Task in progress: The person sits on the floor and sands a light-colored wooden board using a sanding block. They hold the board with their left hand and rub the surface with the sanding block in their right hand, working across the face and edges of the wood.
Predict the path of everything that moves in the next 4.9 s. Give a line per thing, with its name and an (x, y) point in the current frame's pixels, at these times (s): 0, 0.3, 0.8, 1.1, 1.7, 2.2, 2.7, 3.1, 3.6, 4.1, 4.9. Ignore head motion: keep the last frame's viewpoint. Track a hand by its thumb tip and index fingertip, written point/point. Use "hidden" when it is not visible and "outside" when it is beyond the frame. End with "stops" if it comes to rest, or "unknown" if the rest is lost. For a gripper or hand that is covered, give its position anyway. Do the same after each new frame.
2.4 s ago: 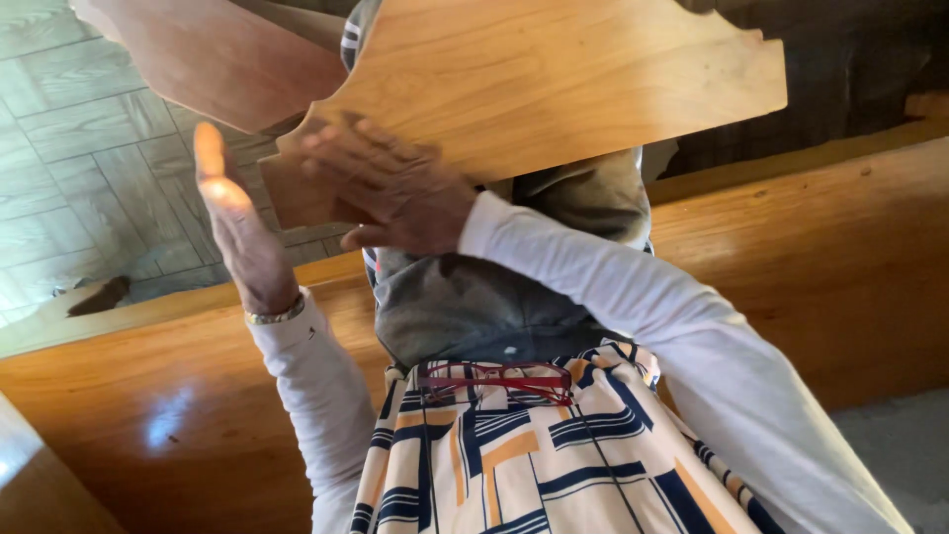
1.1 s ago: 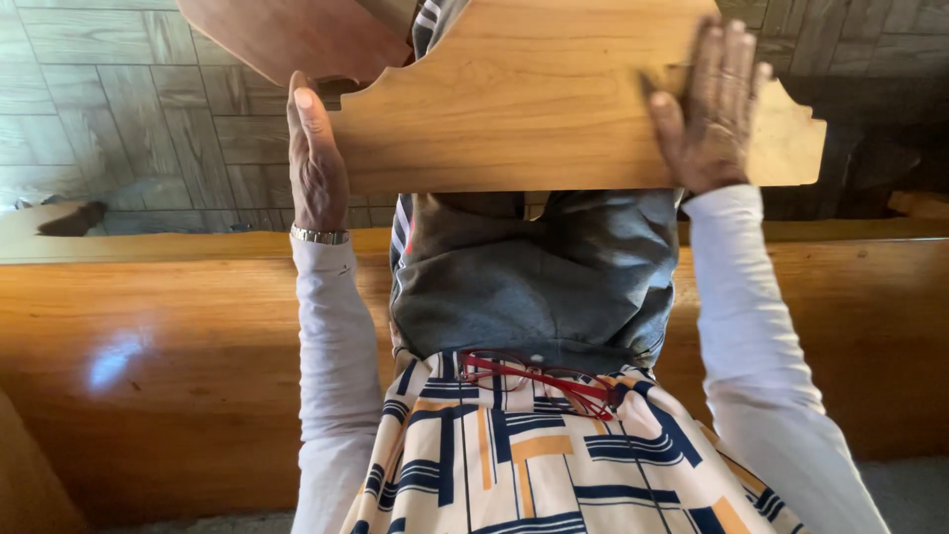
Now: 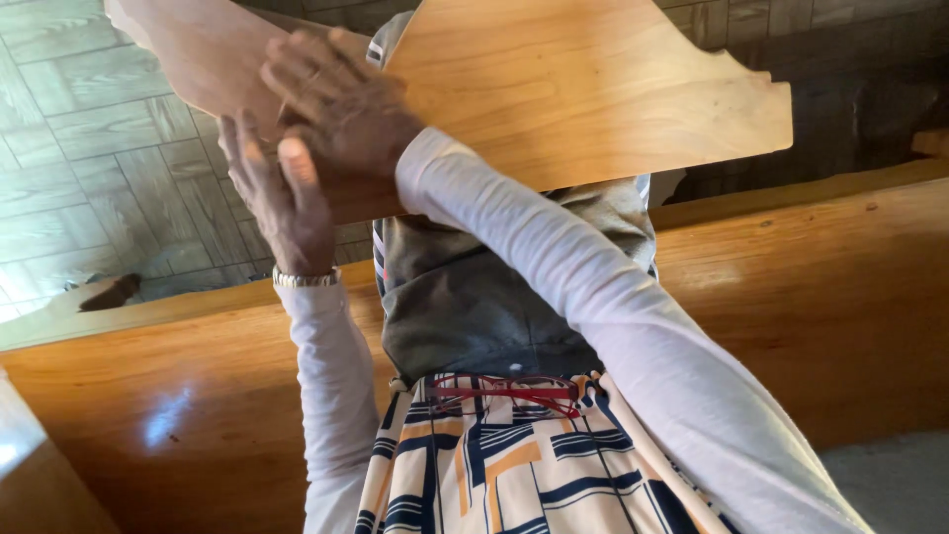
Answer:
light-colored shaped wooden board: (541, 96) (538, 98) (536, 116) (545, 113) (547, 106) (543, 107) (542, 111) (522, 103) (514, 113) (529, 110) (539, 110)
small brown sanding block: hidden hidden (680, 81) (752, 96) (535, 109) (611, 92) (669, 91) (714, 90) (476, 117) (325, 186) (638, 125)
left hand: (292, 147)/(241, 112) (349, 130)/(304, 100) (355, 133)/(311, 103) (359, 130)/(315, 99) (331, 123)/(300, 88) (322, 122)/(290, 91) (312, 125)/(275, 91) (221, 149)/(250, 112) (176, 203)/(259, 134) (176, 255)/(266, 183) (330, 148)/(270, 116)
right hand: (283, 133)/(266, 68) (416, 12)/(427, 5) (663, 60)/(698, 24) (747, 79)/(794, 50) (494, 144)/(516, 73) (582, 101)/(615, 42) (761, 72)/(811, 56) (689, 90)/(748, 46) (440, 163)/(461, 73) (266, 268)/(239, 160) (604, 144)/(622, 71)

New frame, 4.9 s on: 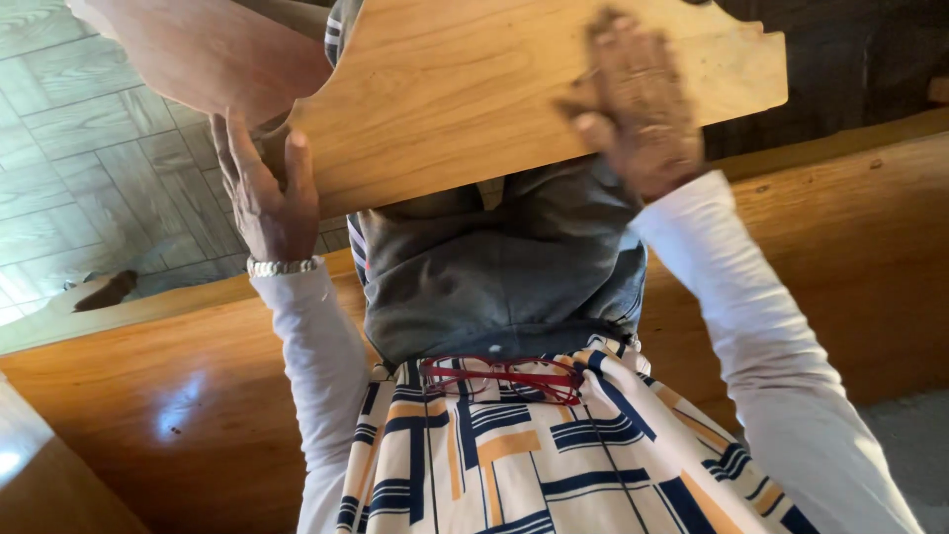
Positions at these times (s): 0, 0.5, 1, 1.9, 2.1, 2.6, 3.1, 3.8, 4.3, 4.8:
light-colored shaped wooden board: (512, 86) (488, 97) (491, 83) (511, 78) (506, 86) (508, 83) (475, 71) (507, 60) (508, 88) (510, 82)
small brown sanding block: (615, 96) (698, 56) hidden hidden (644, 21) (761, 109) (503, 32) (280, 152) outside (728, 74)
left hand: (294, 139)/(228, 110) (221, 139)/(198, 113) (153, 173)/(202, 124) (332, 127)/(283, 96) (341, 128)/(285, 96) (335, 120)/(288, 87) (297, 125)/(239, 84) (234, 185)/(184, 136) (311, 149)/(246, 118) (310, 141)/(246, 107)
right hand: (580, 119)/(596, 39) (666, 65)/(723, 0) (351, 144)/(346, 51) (455, 9)/outside (623, 27)/outside (752, 102)/(813, 85) (472, 57)/outside (269, 215)/(226, 152) outside (715, 72)/(764, 28)

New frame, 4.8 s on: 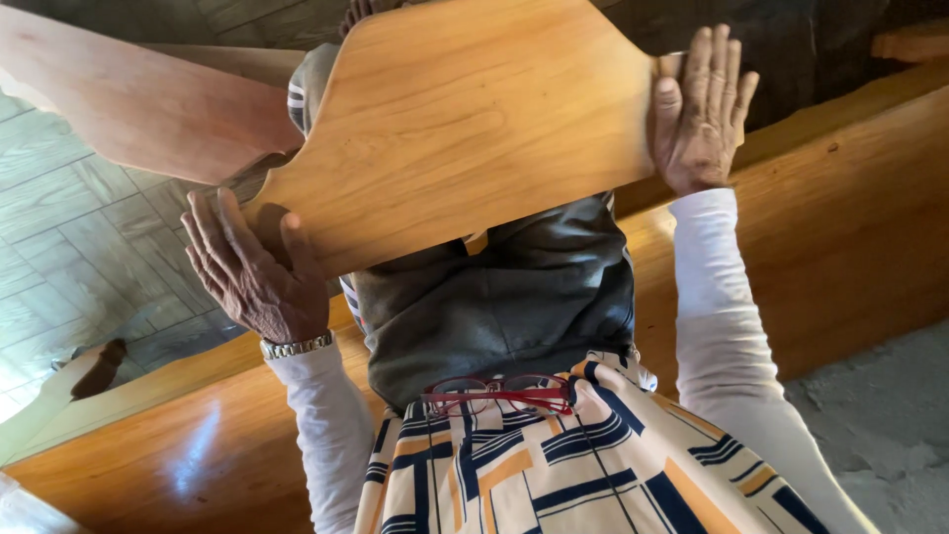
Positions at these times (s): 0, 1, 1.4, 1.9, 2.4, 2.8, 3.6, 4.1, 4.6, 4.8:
light-colored shaped wooden board: (474, 126) (477, 118) (486, 119) (483, 128) (483, 135) (466, 140) (477, 134) (489, 133) (445, 136) (421, 147)
small brown sanding block: (679, 82) (334, 193) (340, 199) (683, 84) (629, 137) (409, 184) (343, 258) (657, 105) (655, 68) (596, 68)
left hand: (290, 217)/(220, 195) (184, 281)/(160, 226) (247, 238)/(197, 218) (255, 225)/(210, 208) (205, 231)/(204, 197) (135, 287)/(176, 211) (222, 270)/(197, 214) (426, 196)/(367, 150) (391, 226)/(316, 184) (358, 244)/(275, 209)
right hand: (666, 82)/(706, 34) (302, 276)/(276, 201) (324, 268)/(285, 211) (668, 96)/(677, 66) (604, 165)/(643, 98) (392, 266)/(371, 182) (330, 318)/(287, 256) (631, 126)/(659, 57) (640, 78)/(672, 14) (578, 82)/(599, 7)

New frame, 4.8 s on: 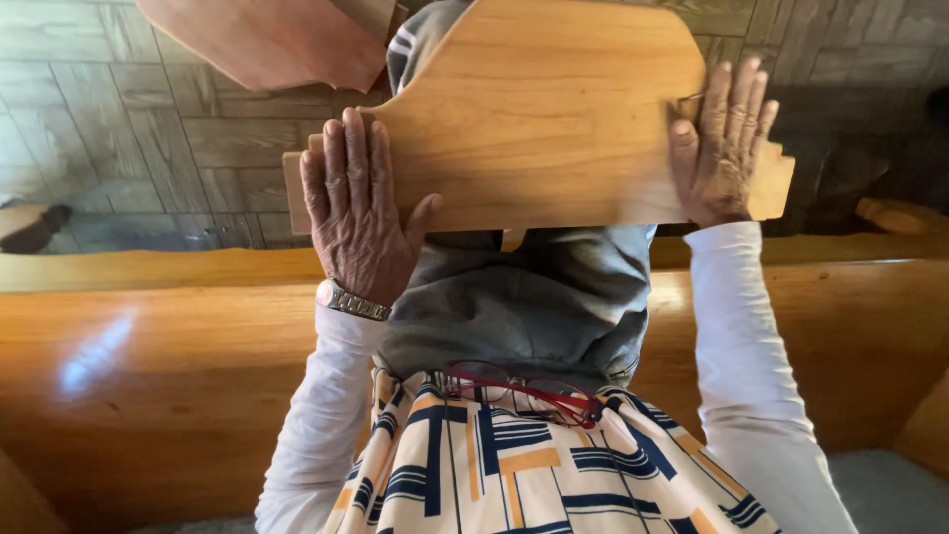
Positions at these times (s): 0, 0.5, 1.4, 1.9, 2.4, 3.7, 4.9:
light-colored shaped wooden board: (546, 126) (542, 132) (567, 133) (551, 137) (531, 135) (573, 137) (543, 129)
small brown sanding block: (701, 122) (688, 130) (662, 145) (721, 139) hidden (764, 182) (499, 38)
left hand: (442, 195)/(377, 129) (352, 210)/(261, 159) (504, 178)/(451, 99) (508, 178)/(456, 100) (437, 192)/(368, 125) (532, 166)/(476, 86) (349, 156)/(281, 115)
right hand: (682, 127)/(725, 70) (399, 134)/(393, 56) (630, 159)/(626, 109) (705, 144)/(754, 93) (447, 110)/(469, 27) (755, 181)/(800, 148) (464, 38)/(471, 22)

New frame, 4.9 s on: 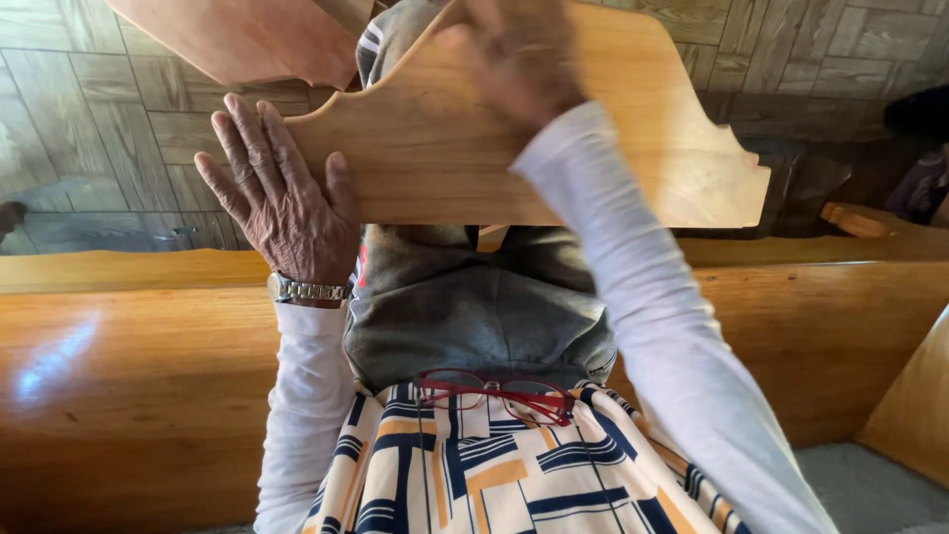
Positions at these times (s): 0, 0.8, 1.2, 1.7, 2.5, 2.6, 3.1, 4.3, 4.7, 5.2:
light-colored shaped wooden board: (534, 131) (545, 129) (553, 132) (551, 131) (553, 124) (554, 124) (550, 131) (564, 133) (548, 135) (549, 131)
small brown sanding block: (489, 37) (487, 82) (490, 56) (662, 102) (442, 63) (445, 63) (645, 49) (423, 107) (590, 123) (707, 148)
left hand: (334, 154)/(262, 109) (324, 148)/(265, 100) (338, 151)/(272, 104) (348, 144)/(278, 95) (327, 150)/(272, 105) (325, 152)/(269, 106) (338, 150)/(277, 104) (268, 125)/(318, 128) (262, 123)/(305, 133) (258, 116)/(307, 124)
right hand: (454, 35)/(461, 20) (430, 105)/(457, 19) (460, 70)/(452, 45) (666, 88)/(687, 26) (295, 85)/outside (301, 91)/outside (625, 59)/outside (299, 171)/(260, 71) (549, 141)/(552, 66) (681, 146)/(707, 69)

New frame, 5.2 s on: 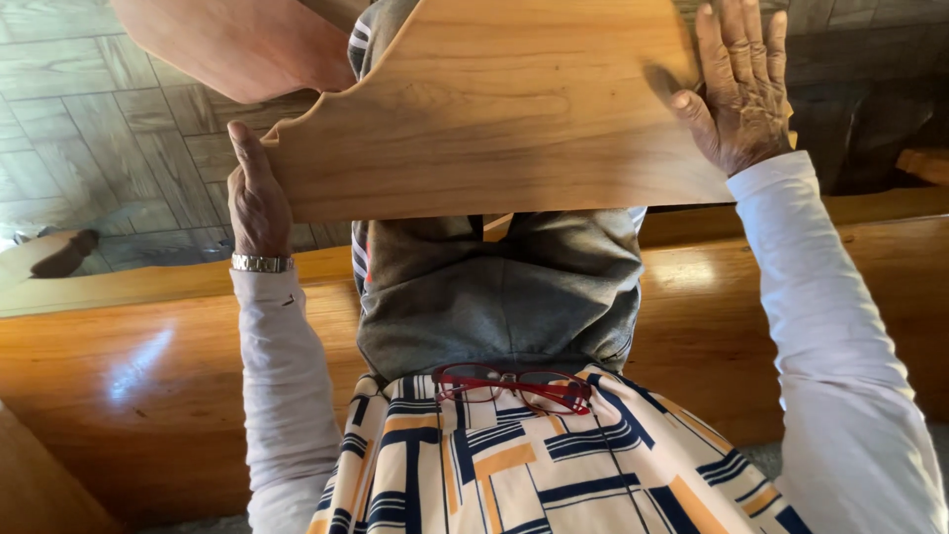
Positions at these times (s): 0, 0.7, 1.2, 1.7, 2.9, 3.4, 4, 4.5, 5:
light-colored shaped wooden board: (534, 107) (496, 106) (530, 109) (510, 119) (468, 155) (501, 132) (472, 131) (452, 151) (487, 131)
small brown sanding block: (712, 104) (439, 81) (421, 77) hidden hidden hidden hidden hidden hidden
left hand: (232, 128)/(293, 130) (170, 138)/(260, 109) (203, 140)/(266, 112) (187, 139)/(279, 98) (183, 163)/(290, 101) (237, 131)/(316, 84) (252, 117)/(311, 73) (260, 133)/(280, 97) (260, 124)/(303, 81)
right hand: (679, 105)/(705, 14) (326, 142)/(301, 40) (321, 144)/(292, 51) (677, 101)/(725, 18) (278, 175)/(252, 80) (673, 138)/(717, 53) (385, 177)/(357, 70) (147, 198)/(170, 137) (322, 186)/(305, 89)

